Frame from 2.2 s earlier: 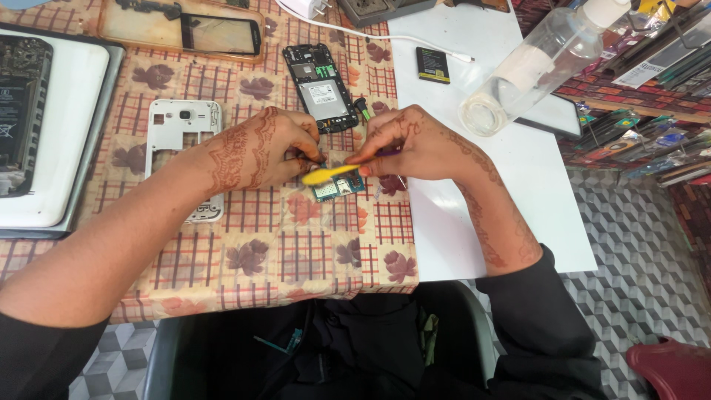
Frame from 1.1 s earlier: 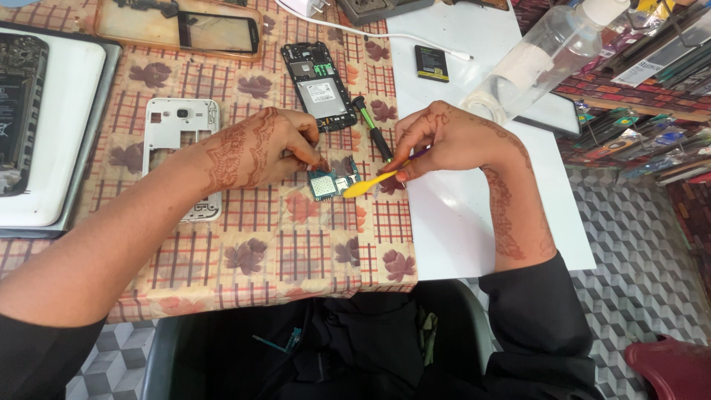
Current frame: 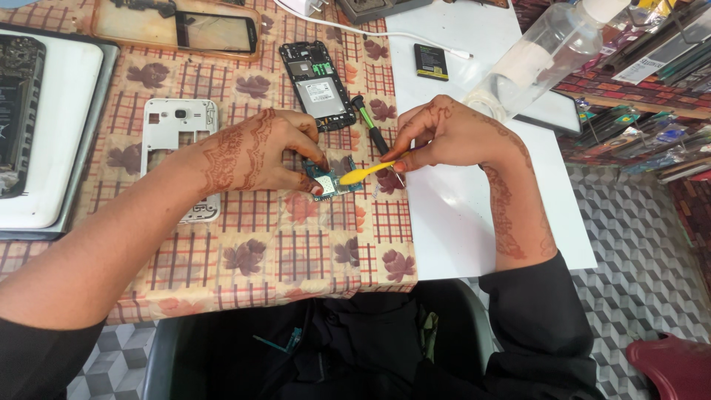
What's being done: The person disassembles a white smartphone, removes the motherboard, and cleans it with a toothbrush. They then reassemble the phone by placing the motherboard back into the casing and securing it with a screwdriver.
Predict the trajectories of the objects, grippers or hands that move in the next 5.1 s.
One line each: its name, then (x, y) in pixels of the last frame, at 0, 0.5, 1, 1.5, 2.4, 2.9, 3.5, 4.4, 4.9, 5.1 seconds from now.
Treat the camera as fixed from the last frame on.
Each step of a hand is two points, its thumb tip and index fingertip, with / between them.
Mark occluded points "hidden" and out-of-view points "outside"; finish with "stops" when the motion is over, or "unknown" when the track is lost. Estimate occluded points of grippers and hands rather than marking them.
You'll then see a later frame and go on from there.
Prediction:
yellow toothbrush: (389, 164) (391, 155) (375, 159) (395, 167) (397, 163) (401, 158) (400, 155) (398, 131) (407, 89) (403, 95)
blue-green phone motherboard: (332, 181) (333, 181) (333, 181) (333, 181) (334, 184) (336, 184) (335, 184) (334, 183) (312, 157) (317, 171)
left hand: (311, 197)/(321, 166) (312, 198)/(322, 167) (312, 194)/(318, 157) (313, 194)/(318, 154) (309, 194)/(327, 166) (314, 202)/(327, 170) (309, 202)/(326, 169) (312, 202)/(326, 167) (311, 172)/(327, 151) (310, 192)/(339, 166)
right hand: (397, 171)/(389, 159) (399, 162)/(390, 150) (388, 164)/(374, 154) (404, 170)/(397, 162) (407, 170)/(400, 158) (411, 165)/(403, 155) (409, 164)/(403, 151) (404, 141)/(398, 128) (410, 96)/(409, 84) (407, 104)/(404, 93)

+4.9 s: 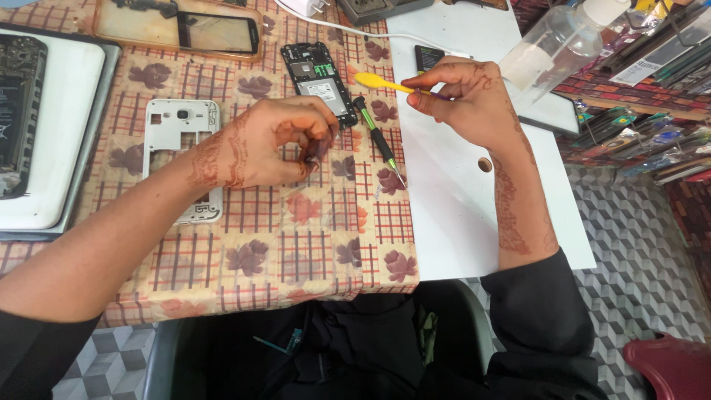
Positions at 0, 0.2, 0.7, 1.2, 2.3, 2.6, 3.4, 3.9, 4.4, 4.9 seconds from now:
yellow toothbrush: (407, 90) (403, 96) (395, 123) (391, 156) (383, 133) (386, 136) (381, 139) (378, 148) (363, 138) (366, 154)
blue-green phone motherboard: (312, 158) (317, 172) stops
left hand: (311, 173)/(327, 152) (310, 193)/(339, 166) (306, 206)/(303, 145) (305, 204)/(300, 152) (304, 199)/(302, 153) (303, 201)/(302, 153) (304, 204)/(304, 151) (306, 202)/(304, 152) stops
right hand: (410, 97)/(409, 86) (407, 105)/(404, 94) (404, 129)/(396, 118) (400, 164)/(392, 152) (389, 140)/(380, 127) (393, 144)/(384, 130) (390, 146)/(382, 133) (387, 155)/(379, 143) (373, 147)/(358, 131) (374, 162)/(364, 149)

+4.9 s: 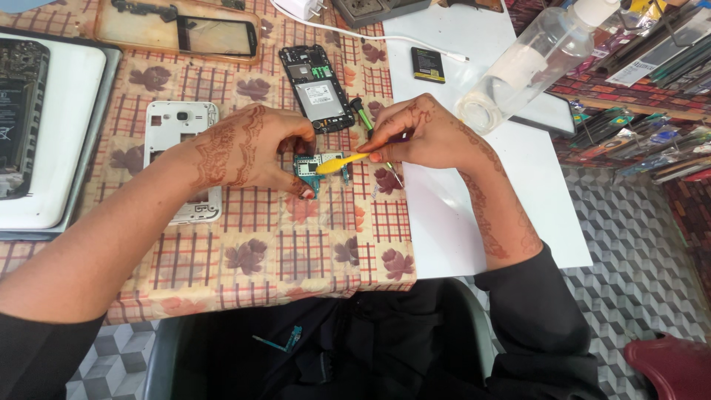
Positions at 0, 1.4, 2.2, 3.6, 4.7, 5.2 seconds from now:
yellow toothbrush: (364, 156) (354, 174) (353, 148) (359, 145) (379, 106) (386, 104)
blue-green phone motherboard: (318, 168) (322, 169) (321, 171) (332, 178) (334, 175) (338, 169)
green and black screwdriver: (368, 124) (368, 124) (368, 124) (368, 124) (373, 140) (380, 127)
left hand: (304, 199)/(303, 149) (293, 175)/(305, 146) (290, 169)/(305, 145) (303, 204)/(309, 135) (307, 201)/(320, 147) (314, 176)/(320, 138)
right hand: (373, 163)/(362, 150) (367, 183)/(356, 169) (362, 158)/(350, 144) (366, 157)/(354, 140) (362, 136)/(364, 90) (374, 134)/(376, 83)

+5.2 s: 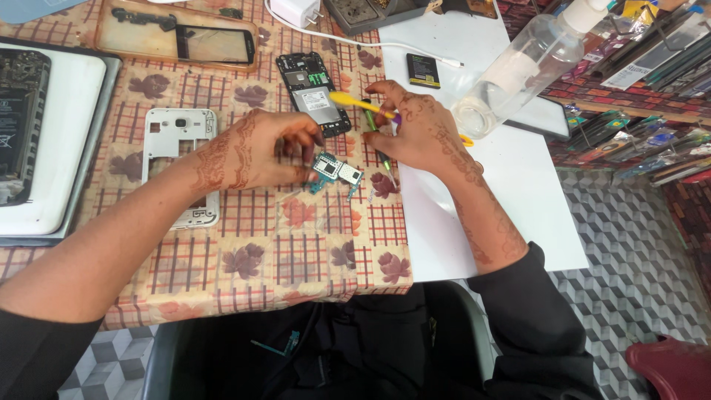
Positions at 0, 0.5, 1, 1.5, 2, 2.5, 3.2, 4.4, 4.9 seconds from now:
yellow toothbrush: (381, 111) (354, 139) (400, 115) (380, 98) (383, 122) (375, 125) (371, 126) (344, 141) (368, 143)
blue-green phone motherboard: (334, 174) (329, 174) (372, 142) (373, 134) stops
black phone chassis with silver label: (313, 96) (311, 93) (311, 113) (325, 149) (324, 154) (323, 163) stops
green and black screwdriver: (375, 133) (452, 128) stops
left hand: (312, 182)/(317, 144) (285, 152)/(303, 131) (295, 157)/(308, 145) (309, 175)/(311, 131) (310, 188)/(302, 116) (305, 194)/(311, 126) (306, 185)/(312, 127) (308, 183)/(311, 124) (306, 184)/(310, 115)
right hand: (370, 140)/(372, 91) (342, 195)/(328, 120) (389, 154)/(387, 106) (392, 116)/(380, 92) (396, 127)/(380, 112) (389, 132)/(371, 115) (384, 133)/(365, 117) (360, 149)/(341, 137) (383, 151)/(365, 134)

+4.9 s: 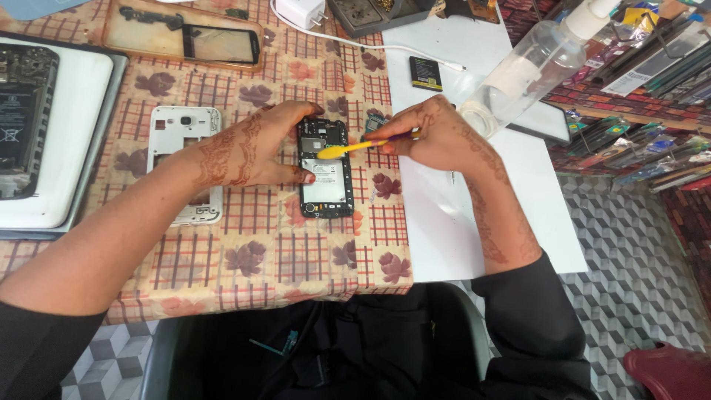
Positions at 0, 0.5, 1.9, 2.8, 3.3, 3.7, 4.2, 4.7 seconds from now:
yellow toothbrush: (371, 143) (351, 126) (363, 132) (352, 133) (355, 122) (351, 121) (379, 121) (391, 124)
left hand: (309, 184)/(314, 115) (308, 185)/(313, 113) (309, 189)/(311, 113) (310, 191)/(308, 101) (309, 188)/(305, 100) (310, 188)/(300, 97) (310, 188)/(301, 112) (310, 186)/(299, 100)
right hand: (386, 151)/(368, 135) (361, 135)/(342, 118) (378, 143)/(358, 123) (370, 142)/(352, 126) (369, 133)/(353, 118) (359, 131)/(353, 116) (389, 130)/(375, 112) (401, 135)/(388, 114)

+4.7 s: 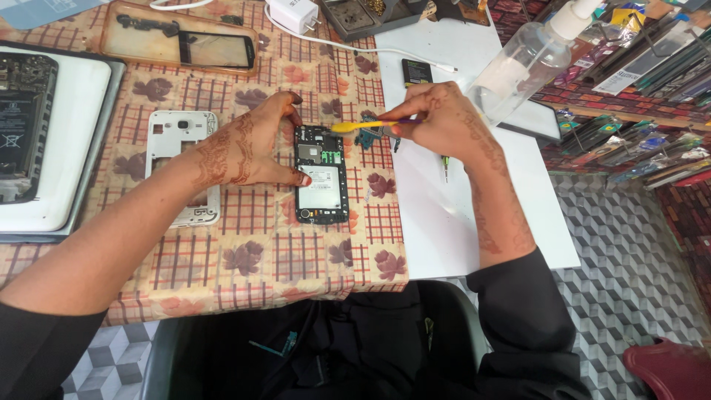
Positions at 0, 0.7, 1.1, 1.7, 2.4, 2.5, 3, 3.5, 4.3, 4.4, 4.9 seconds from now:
yellow toothbrush: (383, 123) (352, 131) (357, 132) (368, 123) (374, 132) (371, 133) (371, 142) stops
left hand: (304, 187)/(292, 103) (304, 186)/(293, 102) (304, 185)/(293, 102) (298, 184)/(294, 103) (303, 184)/(307, 132) (302, 185)/(303, 135) (296, 190)/(295, 139) (295, 180)/(299, 139) (294, 181)/(295, 137) stops
right hand: (393, 134)/(379, 114) (363, 144)/(346, 123) (365, 144)/(349, 125) (376, 133)/(366, 118) (383, 141)/(371, 129) (383, 143)/(370, 129) (395, 149)/(368, 132) (386, 157)/(370, 137) (379, 160)/(364, 142) stops

